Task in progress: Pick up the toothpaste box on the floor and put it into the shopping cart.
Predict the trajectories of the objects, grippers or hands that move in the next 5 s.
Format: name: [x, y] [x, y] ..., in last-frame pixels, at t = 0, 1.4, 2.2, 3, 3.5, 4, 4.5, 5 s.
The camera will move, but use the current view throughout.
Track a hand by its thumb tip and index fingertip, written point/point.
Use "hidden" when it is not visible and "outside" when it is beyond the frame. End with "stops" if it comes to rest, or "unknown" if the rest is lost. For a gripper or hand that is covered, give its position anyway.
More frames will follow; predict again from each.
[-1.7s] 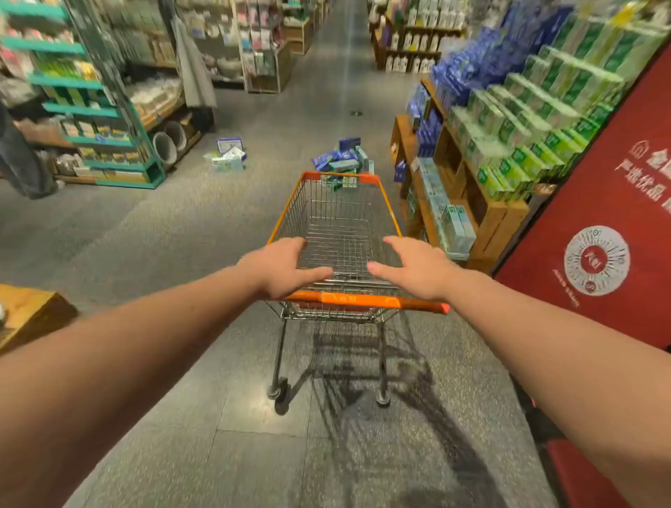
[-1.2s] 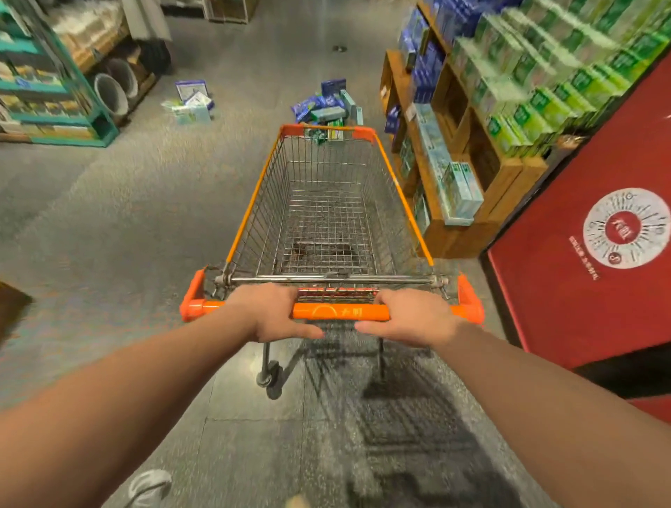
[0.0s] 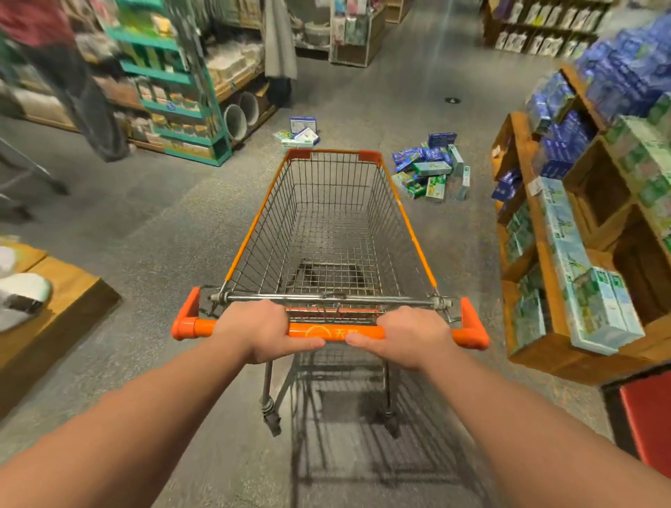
orange-trimmed shopping cart: [332, 251] [313, 65] [324, 34] [332, 114] stops
left hand: [326, 345]/[268, 342] [303, 94]/[282, 103] [311, 60]/[292, 66] [329, 30]/[323, 49] [412, 37]/[407, 42] [466, 40]/[454, 49] [473, 65]/[466, 67] [452, 132]/[445, 133]
right hand: [348, 342]/[389, 341] [313, 92]/[335, 107] [319, 58]/[337, 70] [338, 35]/[348, 48] [425, 32]/[433, 41] [475, 38]/[483, 45] [481, 62]/[487, 64] [454, 128]/[456, 130]

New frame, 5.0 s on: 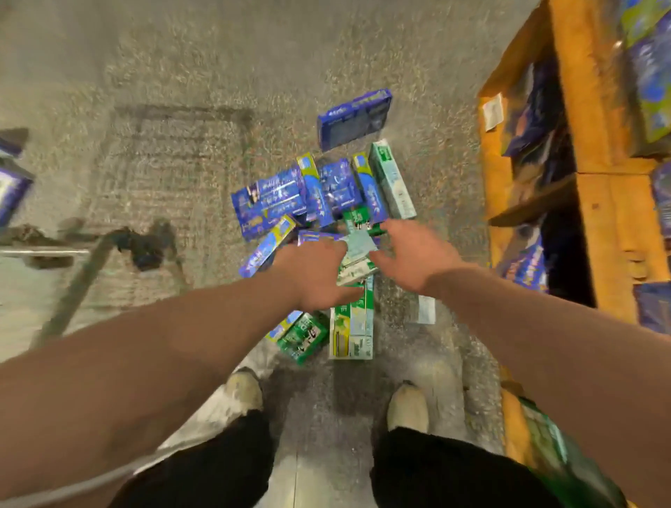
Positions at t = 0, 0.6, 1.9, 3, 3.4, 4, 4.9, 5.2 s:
pale green Darlie toothpaste box: [352, 260] [326, 259] [347, 234] [342, 251] [344, 241] [227, 112] hidden hidden
pale green Darlie toothpaste box: [426, 306] [426, 306] [359, 258] [348, 263] [346, 260] [240, 174] hidden hidden
left hand: [362, 292]/[341, 256] [339, 292]/[336, 249] [351, 254]/[347, 233] [334, 283]/[341, 233] [335, 275]/[323, 241] [145, 205]/[79, 29] unknown
right hand: [369, 251]/[381, 231] [371, 259]/[373, 234] [348, 248]/[358, 243] [359, 267]/[341, 225] [354, 266]/[348, 233] [231, 152]/outside unknown

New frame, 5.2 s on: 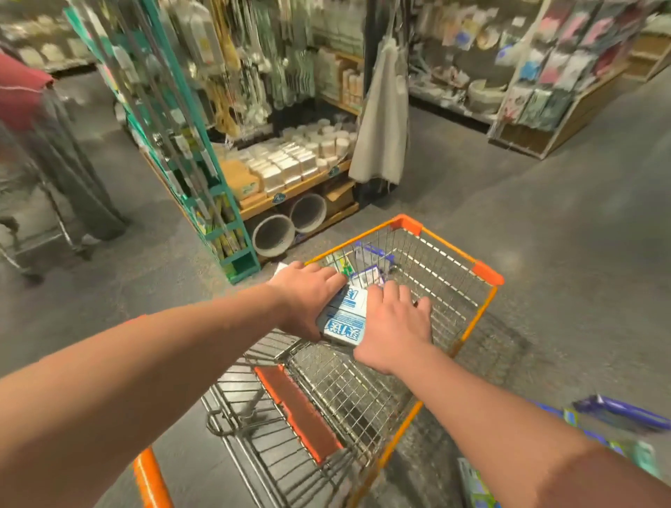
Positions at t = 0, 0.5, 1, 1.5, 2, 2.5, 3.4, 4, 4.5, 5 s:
pale green Darlie toothpaste box: [353, 301] [339, 347] [330, 373] [333, 382] [333, 385] [352, 395] stops
pale green Darlie toothpaste box: [343, 328] [330, 363] [319, 387] [324, 395] [323, 397] [336, 403] stops
left hand: [337, 339]/[343, 284] [320, 362]/[337, 333] [312, 373]/[333, 358] [313, 388]/[338, 366] [316, 386]/[342, 370] [321, 360]/[329, 330] outside/[658, 488] outside [644, 446]/[623, 421] [539, 462]/[529, 436]
right hand: [355, 344]/[372, 292] [332, 378]/[357, 346] [339, 389]/[348, 383] [347, 397]/[351, 389] [351, 399]/[355, 392] [337, 359]/[358, 335] outside outside outside [575, 450]/[585, 446]

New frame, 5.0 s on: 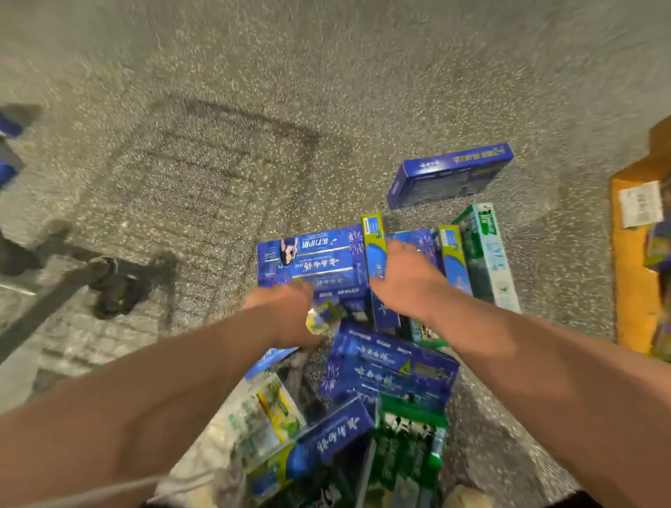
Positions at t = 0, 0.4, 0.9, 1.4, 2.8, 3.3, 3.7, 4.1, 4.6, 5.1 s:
slim blue and lime toothpaste box: [294, 337] [305, 323] [316, 296] [311, 293] [304, 266] hidden hidden hidden hidden hidden
slim blue and lime toothpaste box: [379, 270] [377, 262] [357, 265] [334, 269] [332, 264] hidden hidden hidden hidden hidden
left hand: [322, 341]/[305, 297] [322, 328]/[311, 298] [336, 259]/[303, 240] [303, 236]/[280, 242] [351, 267]/[295, 227] unknown
right hand: [374, 277]/[392, 256] [363, 292]/[394, 257] [344, 291]/[374, 266] [322, 305]/[344, 261] [344, 223]/[355, 217] unknown

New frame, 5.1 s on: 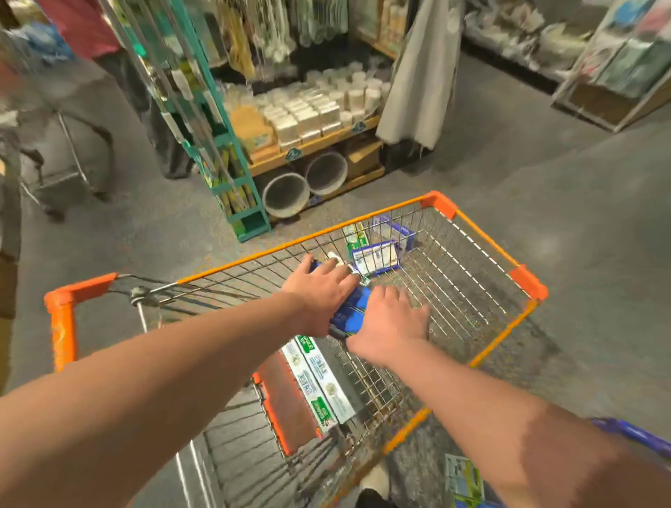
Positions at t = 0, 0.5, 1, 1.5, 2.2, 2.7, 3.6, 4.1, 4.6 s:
slim blue and lime toothpaste box: [356, 299] [358, 327] [356, 344] [352, 351] [353, 353] [353, 353] [353, 353] [353, 353] hidden
slim blue and lime toothpaste box: [347, 319] [348, 338] [346, 356] [342, 361] [339, 362] [339, 362] [339, 362] [339, 362] hidden
left hand: [332, 326]/[355, 274] [335, 335]/[358, 314] [330, 354]/[360, 330] [348, 347]/[360, 336] [316, 314]/[325, 296] outside/[514, 486] outside outside outside/[552, 487]
right hand: [345, 336]/[376, 291] [353, 348]/[373, 330] [365, 355]/[368, 351] [359, 363]/[365, 353] [365, 331]/[380, 321] outside outside outside outside

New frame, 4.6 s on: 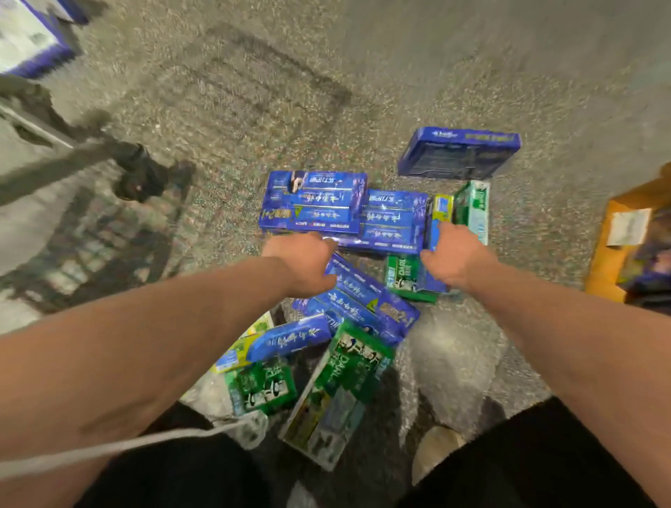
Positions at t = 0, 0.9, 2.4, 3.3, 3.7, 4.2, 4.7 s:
slim blue and lime toothpaste box: [275, 342] [311, 327] [303, 254] [297, 252] stops
slim blue and lime toothpaste box: [437, 241] [436, 242] [338, 231] [348, 220] [373, 212] [372, 200] [370, 192]
left hand: [336, 275]/[327, 250] [312, 345]/[303, 324] [312, 209]/[297, 214] [311, 209]/[295, 213] [305, 200]/[279, 214] [299, 204]/[309, 207] [301, 207]/[306, 206]
right hand: [426, 251]/[442, 242] [432, 271]/[453, 235] [328, 246]/[331, 225] [335, 227]/[333, 231] [372, 200]/[362, 209] [380, 181]/[367, 197] [410, 173]/[374, 188]

